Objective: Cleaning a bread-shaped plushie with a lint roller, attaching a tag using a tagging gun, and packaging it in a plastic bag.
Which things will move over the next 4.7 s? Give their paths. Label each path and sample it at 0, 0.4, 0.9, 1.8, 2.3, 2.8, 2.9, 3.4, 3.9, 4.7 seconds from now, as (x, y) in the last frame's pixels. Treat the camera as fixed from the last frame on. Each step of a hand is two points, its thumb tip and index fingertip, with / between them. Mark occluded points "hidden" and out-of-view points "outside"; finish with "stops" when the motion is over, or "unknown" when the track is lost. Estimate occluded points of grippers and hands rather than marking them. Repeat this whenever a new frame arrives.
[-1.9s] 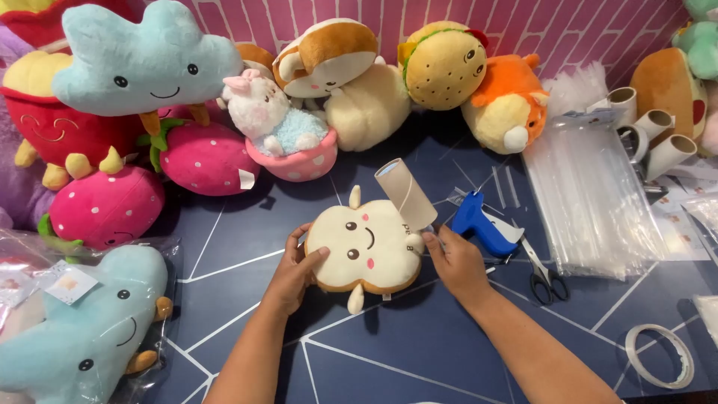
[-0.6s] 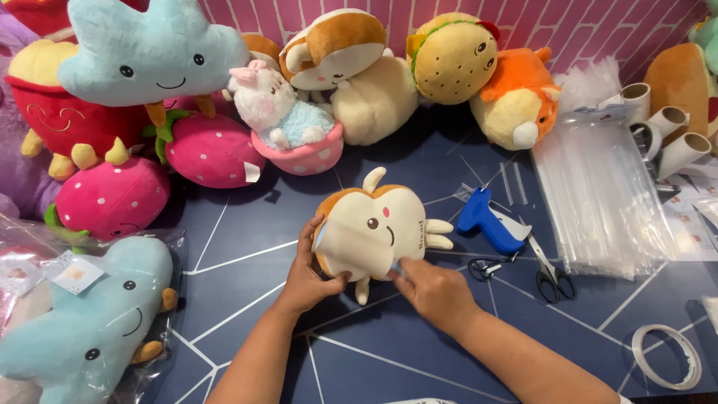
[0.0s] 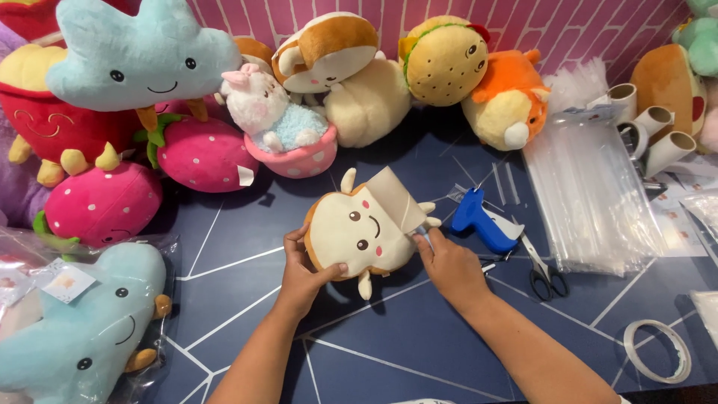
smiling bread slice plushie: (361, 235) (356, 237) (349, 230) (339, 223) (338, 220) (337, 219) (335, 220) (333, 219) (335, 219) (359, 230)
lint roller with blue handle: (397, 201) (399, 196) (398, 196) (381, 217) (363, 235) (357, 236) (386, 207) (393, 202) (364, 229) (398, 198)
left hand: (344, 267)/(310, 230) (336, 252)/(306, 216) (329, 247)/(300, 232) (320, 237)/(293, 230) (317, 234)/(290, 229) (307, 230)/(287, 228) (306, 228)/(285, 224) (295, 224)/(281, 212) (287, 226)/(284, 212) (316, 245)/(309, 218)
right hand: (414, 242)/(431, 246) (418, 239)/(436, 246) (413, 237)/(427, 238) (399, 255)/(416, 260) (391, 267)/(405, 274) (386, 266)/(398, 273) (401, 244)/(416, 256) (408, 243)/(423, 252) (389, 268)/(405, 272) (411, 243)/(426, 246)

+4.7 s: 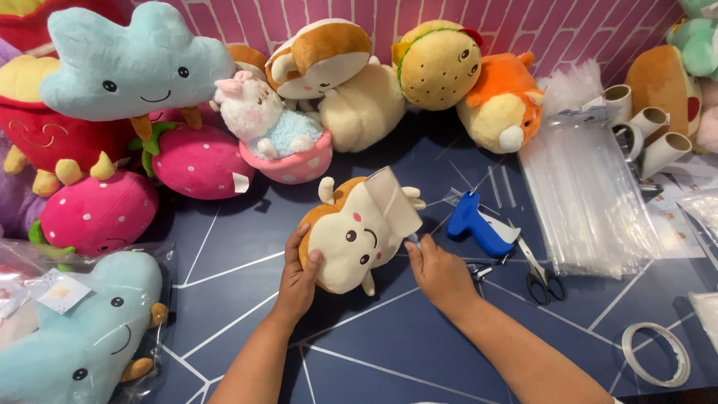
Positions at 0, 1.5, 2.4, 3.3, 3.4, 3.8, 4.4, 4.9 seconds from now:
lint roller with blue handle: (394, 203) (402, 198) (338, 272) (393, 210) (360, 244) (390, 210) (349, 258) (339, 268)
left hand: (312, 252)/(305, 225) (333, 273)/(321, 246) (298, 240)/(287, 220) (339, 277)/(302, 217) (337, 275)/(300, 217) (339, 281)/(306, 218) (338, 275)/(305, 216) (308, 253)/(300, 223)
right hand: (407, 249)/(423, 251) (418, 240)/(428, 251) (376, 299)/(395, 300) (415, 254)/(427, 259) (391, 281)/(409, 286) (413, 254)/(428, 256) (385, 288)/(396, 281) (378, 295)/(396, 293)

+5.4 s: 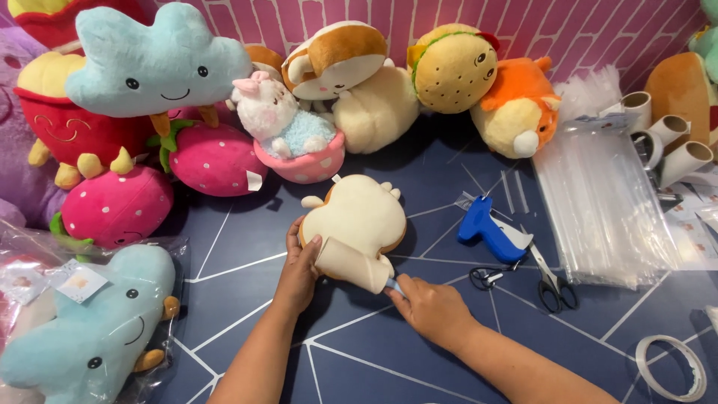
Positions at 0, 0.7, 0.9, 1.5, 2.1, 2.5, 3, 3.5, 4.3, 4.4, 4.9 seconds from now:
smiling bread slice plushie: (355, 224) (358, 232) (362, 231) (367, 225) (353, 224) (351, 225) (354, 225) (348, 211) (360, 232) (357, 233) (368, 237)
lint roller with blue handle: (353, 265) (402, 213) (387, 228) (350, 267) (343, 275) (380, 231) (381, 225) (401, 211) (371, 244) (393, 219) (380, 231)
left hand: (318, 237)/(306, 219) (345, 268)/(315, 225) (349, 273)/(321, 229) (352, 281)/(323, 223) (312, 234)/(307, 221) (308, 229)/(305, 214) (315, 235)/(315, 219) (336, 258)/(326, 245) (335, 246)/(306, 211) (338, 252)/(307, 214) (360, 287)/(323, 220)
right hand: (390, 293)/(405, 293) (421, 257)/(432, 258) (411, 267)/(421, 261) (390, 294)/(401, 289) (383, 300)/(396, 298) (404, 270)/(417, 270) (407, 262)/(422, 271) (420, 248)/(422, 257) (402, 278)/(417, 280) (418, 258)/(434, 262) (407, 269)/(424, 275)

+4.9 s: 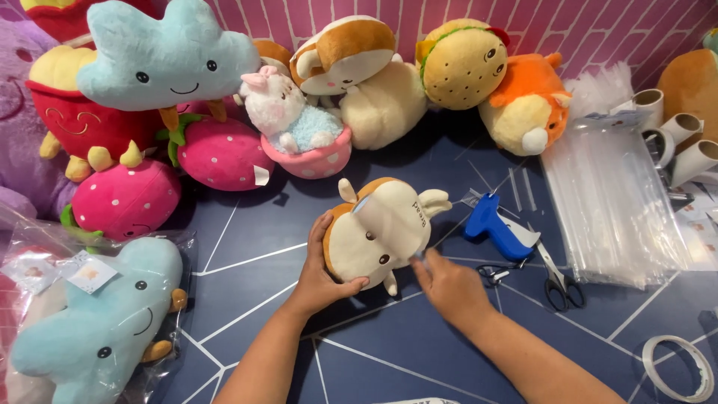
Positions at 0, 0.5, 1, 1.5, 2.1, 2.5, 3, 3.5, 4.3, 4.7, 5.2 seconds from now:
smiling bread slice plushie: (375, 232) (376, 233) (365, 228) (361, 225) (363, 219) (366, 221) (363, 225) (375, 231) (374, 224) (365, 225) (365, 221)
lint roller with blue handle: (387, 227) (396, 215) (398, 219) (400, 219) (372, 249) (376, 242) (415, 206) (425, 193) (356, 264) (393, 221) (383, 231)
left hand: (366, 283)/(330, 215) (369, 285)/(332, 216) (332, 254)/(318, 211) (318, 228)/(313, 210) (317, 225)/(316, 206) (318, 230)/(318, 209) (357, 271)/(321, 208) (367, 286)/(327, 211) (358, 282)/(320, 210) (357, 271)/(316, 207) (320, 229)/(314, 209)
right hand: (413, 266)/(430, 271) (419, 257)/(436, 265) (420, 258)/(436, 266) (420, 260)/(436, 267) (402, 284)/(417, 286) (405, 279)/(420, 281) (428, 249)/(445, 260) (439, 238)/(451, 242) (393, 294)/(411, 295) (417, 262)/(432, 262) (410, 270)/(426, 271)

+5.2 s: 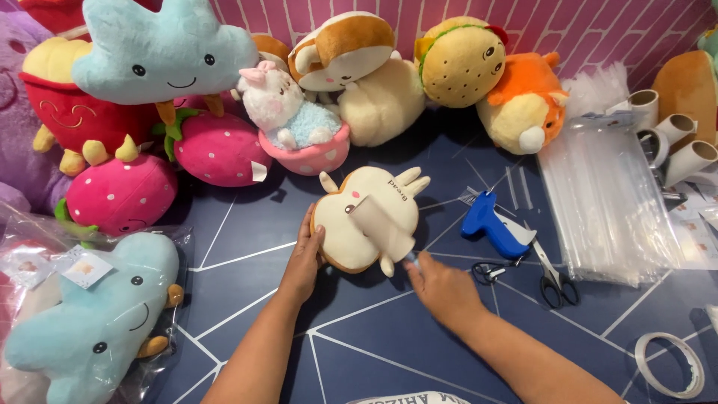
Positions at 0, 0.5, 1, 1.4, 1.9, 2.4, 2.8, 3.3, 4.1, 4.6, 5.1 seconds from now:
smiling bread slice plushie: (363, 219) (358, 213) (365, 219) (375, 227) (375, 229) (379, 223) (376, 219) (369, 212) (365, 215) (364, 216) (370, 220)
lint roller with blue handle: (381, 229) (413, 202) (417, 202) (425, 194) (408, 201) (356, 256) (362, 254) (361, 257) (399, 219) (385, 232) (384, 231)
left hand: (319, 227)/(313, 207) (317, 224)/(313, 206) (322, 229)/(321, 208) (332, 242)/(336, 219) (333, 244)/(327, 212) (358, 276)/(331, 208) (351, 267)/(325, 206) (333, 237)/(317, 207) (341, 237)/(320, 215) (342, 245)/(320, 219) (349, 257)/(326, 231)
right hand: (408, 269)/(424, 270) (427, 245)/(443, 254) (431, 244)/(446, 254) (436, 239)/(449, 249) (426, 246)/(438, 250) (392, 287)/(410, 286) (395, 285)/(412, 286) (395, 289)/(416, 291) (417, 262)/(434, 270) (409, 273)/(425, 276) (410, 272)/(427, 278)

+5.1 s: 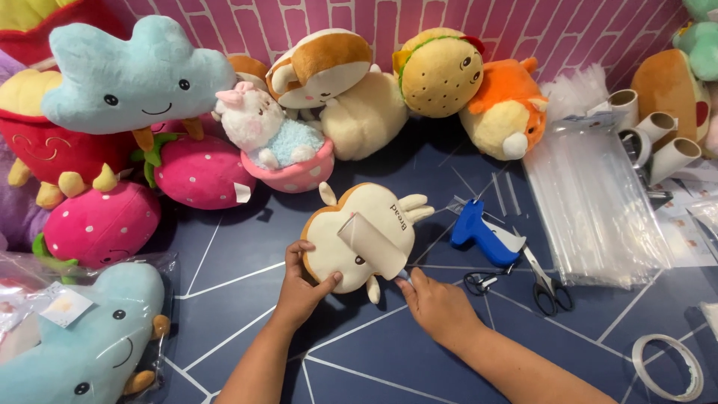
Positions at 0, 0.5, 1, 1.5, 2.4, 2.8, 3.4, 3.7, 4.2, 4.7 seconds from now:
lint roller with blue handle: (372, 246) (392, 225) (405, 211) (403, 212) (393, 226) (361, 258) (397, 210) (355, 253) (359, 253) (366, 249)
left hand: (337, 276)/(312, 250) (345, 287)/(321, 261) (346, 283)/(316, 262) (343, 279)/(313, 256) (326, 262)/(303, 239) (336, 274)/(305, 233) (349, 290)/(299, 224) (351, 295)/(306, 228) (347, 281)/(297, 227) (337, 272)/(295, 228)
right hand: (401, 287)/(418, 292) (414, 270)/(429, 272) (421, 256)/(433, 261) (417, 256)/(432, 261) (412, 268)/(427, 273) (393, 293)/(409, 293) (415, 256)/(430, 254) (390, 287)/(405, 277) (387, 290)/(404, 288) (391, 288)/(407, 288)

